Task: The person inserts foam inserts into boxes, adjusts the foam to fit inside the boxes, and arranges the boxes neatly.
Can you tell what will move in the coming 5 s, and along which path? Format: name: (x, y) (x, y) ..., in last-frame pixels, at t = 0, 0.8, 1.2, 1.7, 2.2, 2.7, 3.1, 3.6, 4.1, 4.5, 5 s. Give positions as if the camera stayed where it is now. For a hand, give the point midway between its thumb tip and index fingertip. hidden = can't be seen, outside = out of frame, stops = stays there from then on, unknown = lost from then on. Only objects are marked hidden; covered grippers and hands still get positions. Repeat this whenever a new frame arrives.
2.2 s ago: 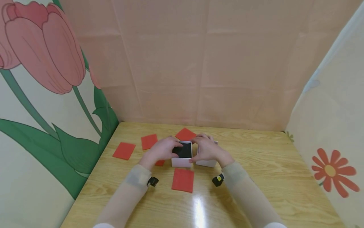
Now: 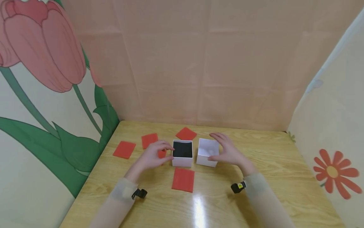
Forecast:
red square foam insert: (183, 180) (183, 180) (184, 180) (184, 180) (184, 180) (182, 182) (182, 183) (186, 181) (196, 169) (200, 157) (206, 149)
left hand: (180, 155) (189, 180) (188, 181) (188, 182) (188, 183) (189, 182) (188, 180) (192, 177) (201, 166) (204, 154) (211, 147)

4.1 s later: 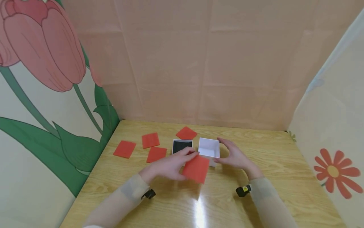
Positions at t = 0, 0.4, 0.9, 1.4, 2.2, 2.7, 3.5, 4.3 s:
red square foam insert: (196, 169) (200, 156) (207, 148) (209, 147) stops
left hand: (201, 165) (205, 154) (212, 147) (214, 145) (219, 146) (220, 147) (221, 148) (218, 146)

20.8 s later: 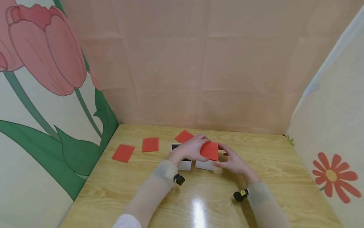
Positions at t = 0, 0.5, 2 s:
left hand: (217, 150) (216, 151) (224, 154)

